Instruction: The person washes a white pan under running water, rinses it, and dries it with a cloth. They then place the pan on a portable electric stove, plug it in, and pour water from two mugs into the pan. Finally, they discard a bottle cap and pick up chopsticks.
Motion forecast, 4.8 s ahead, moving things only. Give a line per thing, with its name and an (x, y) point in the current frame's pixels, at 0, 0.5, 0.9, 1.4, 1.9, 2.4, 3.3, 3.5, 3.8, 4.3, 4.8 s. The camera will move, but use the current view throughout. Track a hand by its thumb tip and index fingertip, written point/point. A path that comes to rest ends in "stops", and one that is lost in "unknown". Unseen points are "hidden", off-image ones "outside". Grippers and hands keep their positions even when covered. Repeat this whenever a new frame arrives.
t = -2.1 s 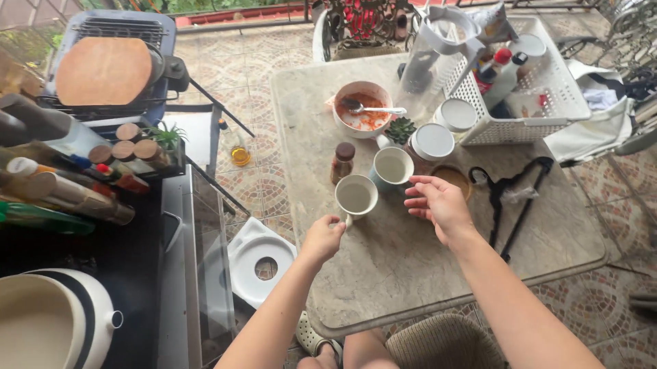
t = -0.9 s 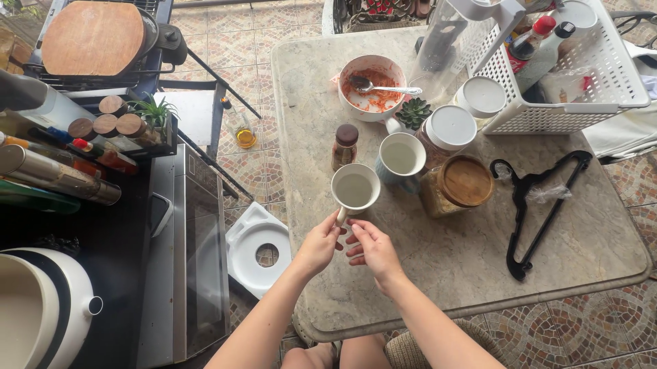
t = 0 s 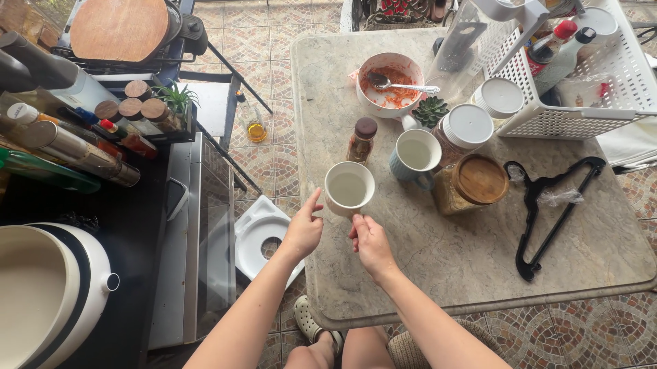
cream ribbed mug: (349, 189) (292, 169) (180, 166) (48, 173) outside outside outside outside outside (47, 197) (49, 200)
left hand: (318, 222)/(317, 190) (288, 210)/(263, 166) (189, 213)/(151, 168) (79, 227)/(25, 187) outside outside outside outside outside (27, 338)/(17, 337) (31, 335)/(22, 338)
right hand: (356, 217)/(351, 234) (321, 193)/(322, 213) (224, 182)/(221, 200) (96, 178)/(136, 201) outside/(20, 218) outside outside outside/(2, 210) (17, 183)/(56, 193) (52, 187)/(85, 187) (56, 191)/(87, 186)

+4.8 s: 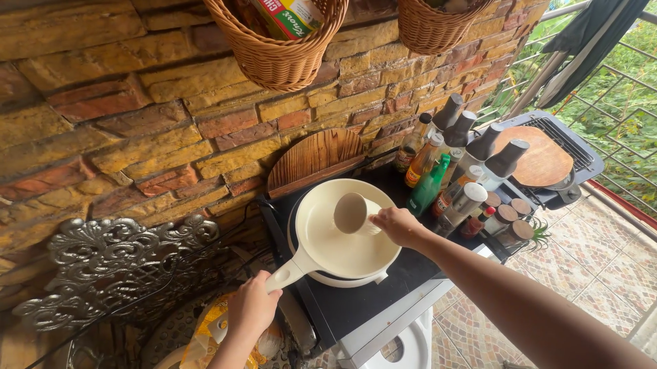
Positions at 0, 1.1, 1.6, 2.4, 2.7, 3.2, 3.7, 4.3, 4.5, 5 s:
cream ribbed mug: (356, 214) (359, 215) (361, 204) (359, 186) (356, 179) (359, 183) (441, 189) (536, 341) (527, 340) (507, 334)
left hand: (278, 292)/(269, 283) (278, 294)/(269, 286) (277, 296)/(267, 286) (276, 293)/(265, 283) (276, 292)/(264, 280) (283, 277)/(265, 254) (433, 247)/(431, 231) outside outside outside
right hand: (371, 217)/(379, 225) (367, 215)/(383, 223) (371, 207)/(384, 211) (367, 204)/(373, 195) (365, 206)/(373, 197) (376, 186)/(380, 202) (474, 230)/(461, 251) outside/(526, 365) outside/(518, 368) outside/(508, 368)

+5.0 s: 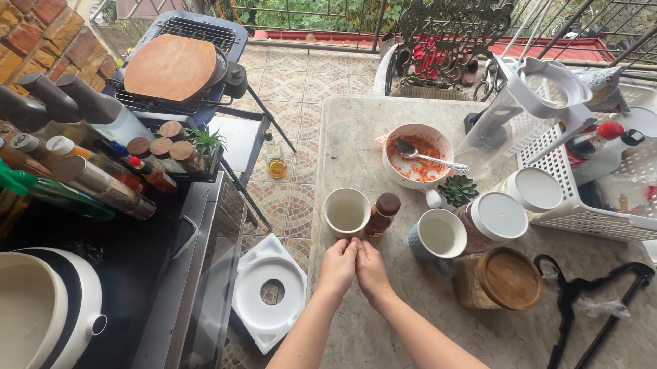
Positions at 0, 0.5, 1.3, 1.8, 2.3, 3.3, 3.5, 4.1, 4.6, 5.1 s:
cream ribbed mug: (347, 213) (342, 198) (334, 201) stops
blue ribbed mug: (438, 236) (438, 236) (438, 236) (438, 236) (455, 227) (535, 185) (592, 156) hidden outside outside
brown Kopiko Lucky Day coffee bottle: (382, 215) (382, 215) (382, 215) (409, 201) (414, 183) (401, 207) (401, 207) (401, 207) (401, 207) hidden
left hand: (354, 242)/(359, 242) (350, 227)/(355, 224) (378, 234)/(357, 204) (397, 211)/(398, 193) (403, 188)/(406, 165) (383, 205)/(372, 148) (353, 230)/(331, 159) outside/(89, 326) outside outside
right hand: (358, 241)/(347, 248) (355, 222)/(347, 231) (427, 271)/(431, 258) (449, 264)/(439, 272) (443, 262)/(431, 273) (505, 225)/(483, 243) (550, 202)/(519, 228) (481, 173)/(473, 241) (58, 212)/(129, 266) (3, 289)/(50, 313)

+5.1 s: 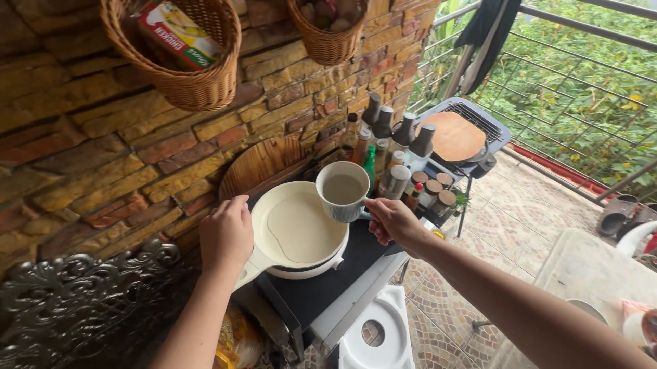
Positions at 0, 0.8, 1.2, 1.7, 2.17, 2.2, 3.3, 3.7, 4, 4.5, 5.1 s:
blue ribbed mug: (343, 191) (321, 199) (322, 207) (324, 212) (326, 212) (326, 212) (322, 209) (320, 203) (319, 199) stops
left hand: (244, 204)/(245, 198) (250, 213)/(250, 211) (253, 211)/(254, 212) (253, 218)/(253, 222) (255, 228)/(255, 230) (255, 229)/(255, 230) (259, 231)/(258, 231) (260, 232)/(259, 233) (261, 233)/(260, 233) (262, 231)/(261, 229) (263, 225)/(263, 229)
right hand: (370, 197)/(375, 218) (340, 203)/(340, 214) (339, 209)/(345, 221) (339, 210)/(350, 221) (340, 210)/(350, 215) (340, 210)/(350, 215) (332, 208)/(344, 207) (330, 207)/(339, 201) (328, 207)/(337, 198) (326, 208)/(334, 200) (329, 212)/(342, 205)

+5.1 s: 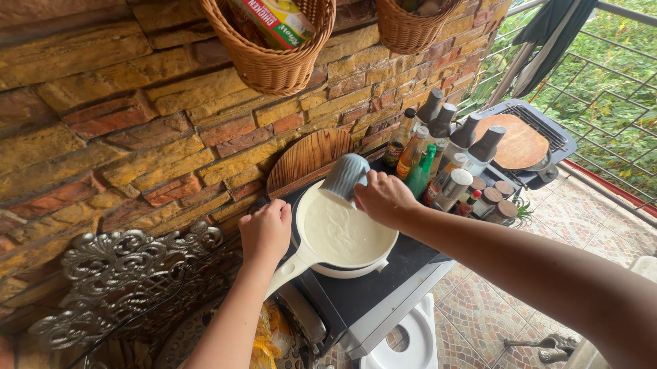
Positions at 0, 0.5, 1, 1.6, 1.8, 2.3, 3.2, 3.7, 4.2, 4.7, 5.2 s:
cream ribbed mug: hidden hidden (548, 288) (548, 288) (548, 288) (534, 271) (522, 279) (559, 286) (560, 289) (555, 302) (555, 302)
blue ribbed mug: (345, 179) (382, 166) (626, 228) outside outside (625, 368) (586, 356) (628, 368) stops
brown Kopiko Lucky Day coffee bottle: hidden hidden (588, 310) (588, 310) (588, 310) (588, 310) (588, 310) (588, 310) (576, 305) outside outside
left hand: (286, 206)/(285, 210) (306, 199)/(303, 201) (462, 206)/(461, 198) (529, 326)/(507, 320) (526, 322)/(501, 318) (512, 301)/(486, 296) (494, 309)/(485, 307) (534, 280)/(525, 251) (546, 284)/(547, 260) outside outside
right hand: (355, 200)/(368, 194) (403, 168)/(405, 189) (641, 262)/(627, 297) outside outside outside outside (592, 310)/(606, 291) (572, 300)/(585, 284) outside outside

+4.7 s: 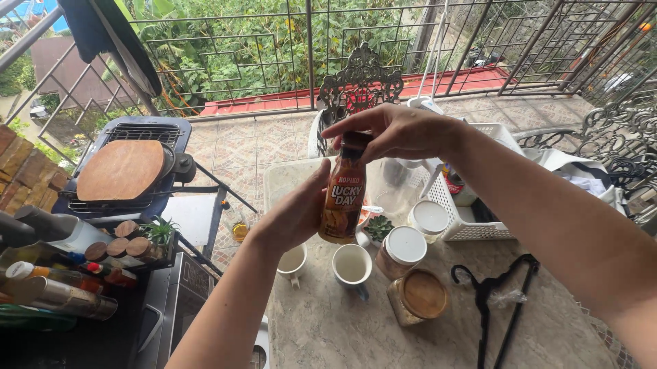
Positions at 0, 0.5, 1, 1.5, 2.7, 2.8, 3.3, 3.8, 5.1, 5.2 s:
brown Kopiko Lucky Day coffee bottle: (345, 190) (393, 190) (471, 195) (495, 185) (562, 154) (569, 149) (628, 137) outside outside outside
clear plastic wrapper: (507, 297) (507, 297) (480, 268) (471, 270) (623, 161) (627, 165) outside outside outside outside
left hand: (324, 163)/(357, 174) (387, 169)/(400, 176) (471, 180)/(477, 189) (496, 170)/(497, 179) (561, 127)/(567, 147) (568, 123)/(571, 144) (622, 118)/(613, 133) outside outside outside
right hand: (363, 164)/(326, 135) (478, 133)/(462, 119) (493, 274)/(486, 262) (471, 279)/(470, 271) (610, 146)/(589, 134) (609, 152)/(595, 128) outside/(617, 126) outside outside outside

